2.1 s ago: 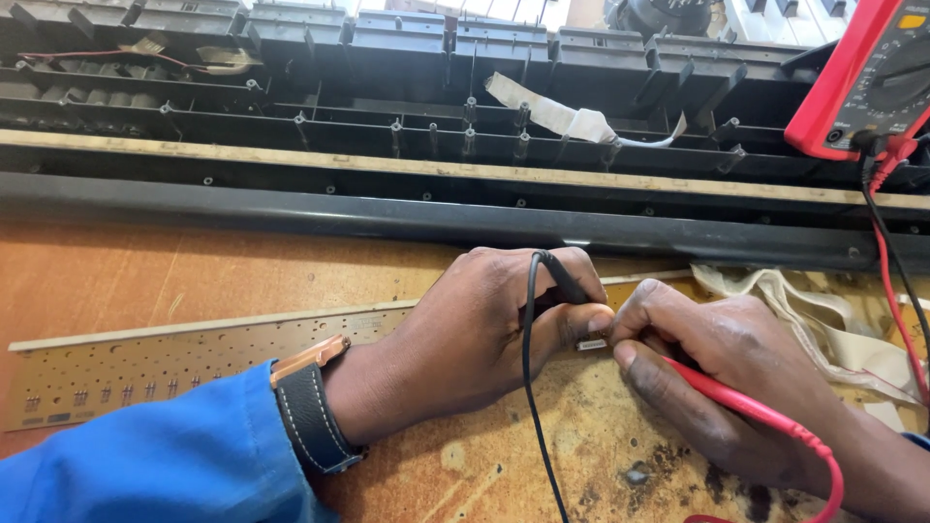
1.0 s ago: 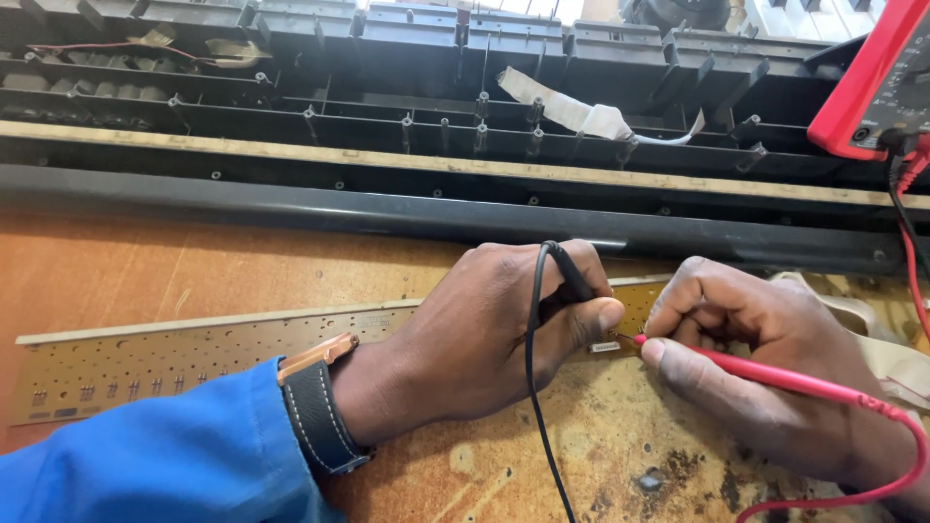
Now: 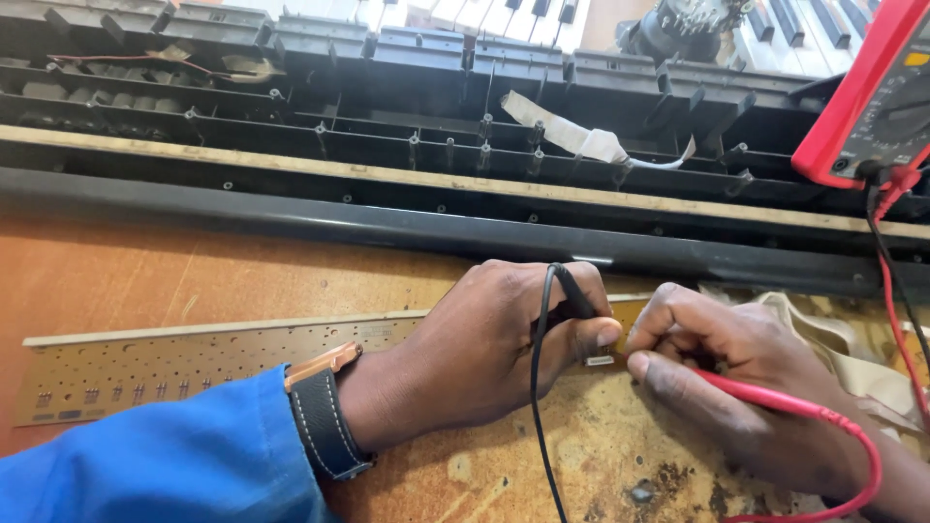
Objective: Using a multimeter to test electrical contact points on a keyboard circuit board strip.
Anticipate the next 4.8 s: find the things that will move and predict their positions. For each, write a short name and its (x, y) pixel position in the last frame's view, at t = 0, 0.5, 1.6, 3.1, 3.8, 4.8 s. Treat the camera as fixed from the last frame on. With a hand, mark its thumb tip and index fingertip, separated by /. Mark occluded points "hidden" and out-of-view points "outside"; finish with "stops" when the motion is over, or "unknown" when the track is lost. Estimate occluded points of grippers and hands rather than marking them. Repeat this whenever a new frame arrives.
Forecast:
black multimeter probe: (574, 292) (574, 290) (572, 283) (573, 287) (539, 261) (552, 275)
red multimeter probe: (734, 388) (733, 383) (712, 352) (710, 370) (725, 345) (687, 399)
left hand: (618, 326)/(590, 336) (620, 327)/(586, 334) (623, 322)/(588, 335) (617, 321)/(598, 338) (588, 291)/(556, 314) (581, 308)/(547, 330)
right hand: (639, 361)/(640, 374) (637, 357)/(634, 371) (617, 360)/(630, 350) (620, 369)/(641, 369) (633, 358)/(618, 349) (608, 392)/(611, 383)

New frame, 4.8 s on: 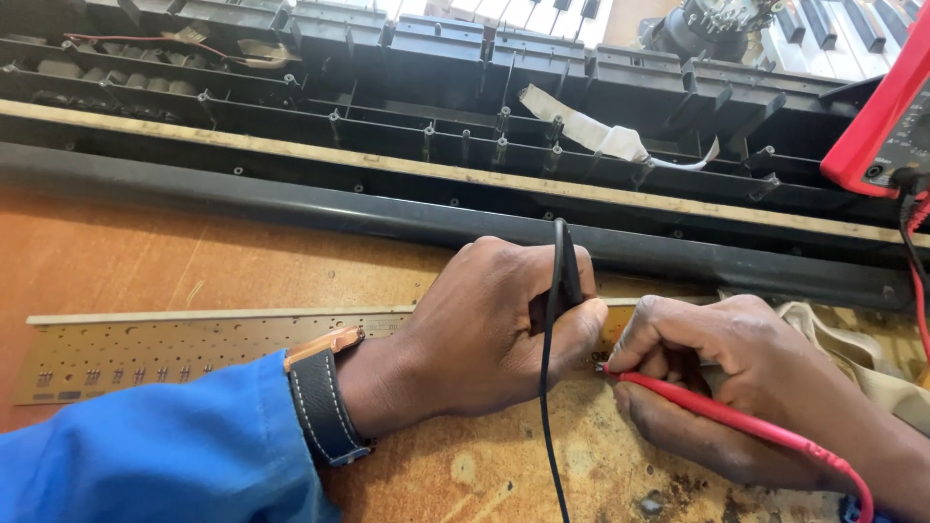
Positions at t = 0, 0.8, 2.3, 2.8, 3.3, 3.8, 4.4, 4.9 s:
left hand: (598, 306)/(562, 327) (609, 311)/(565, 337) (612, 313)/(561, 335) (609, 314)/(564, 332) (598, 307)/(553, 332) (597, 308)/(537, 329) (606, 312)/(574, 339) (604, 314)/(580, 339)
right hand: (620, 395)/(623, 386) (617, 379)/(624, 389) (615, 381)/(624, 387) (610, 392)/(622, 386) (607, 393)/(618, 389) stops

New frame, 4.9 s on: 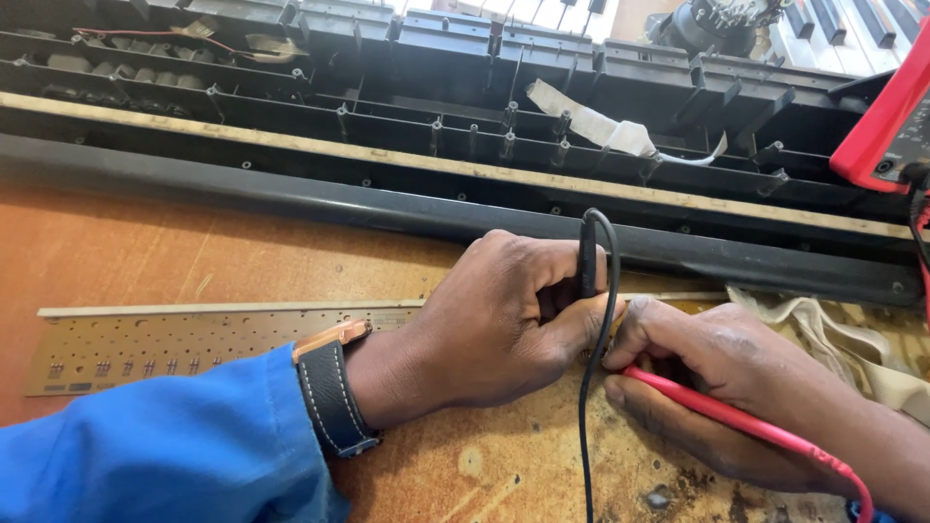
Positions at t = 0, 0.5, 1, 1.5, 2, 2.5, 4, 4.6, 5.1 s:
left hand: (615, 307)/(590, 332) (610, 307)/(586, 331) (615, 303)/(575, 331) (611, 298)/(565, 321) (597, 299)/(556, 317) (594, 302)/(562, 318) (609, 302)/(577, 322) stops

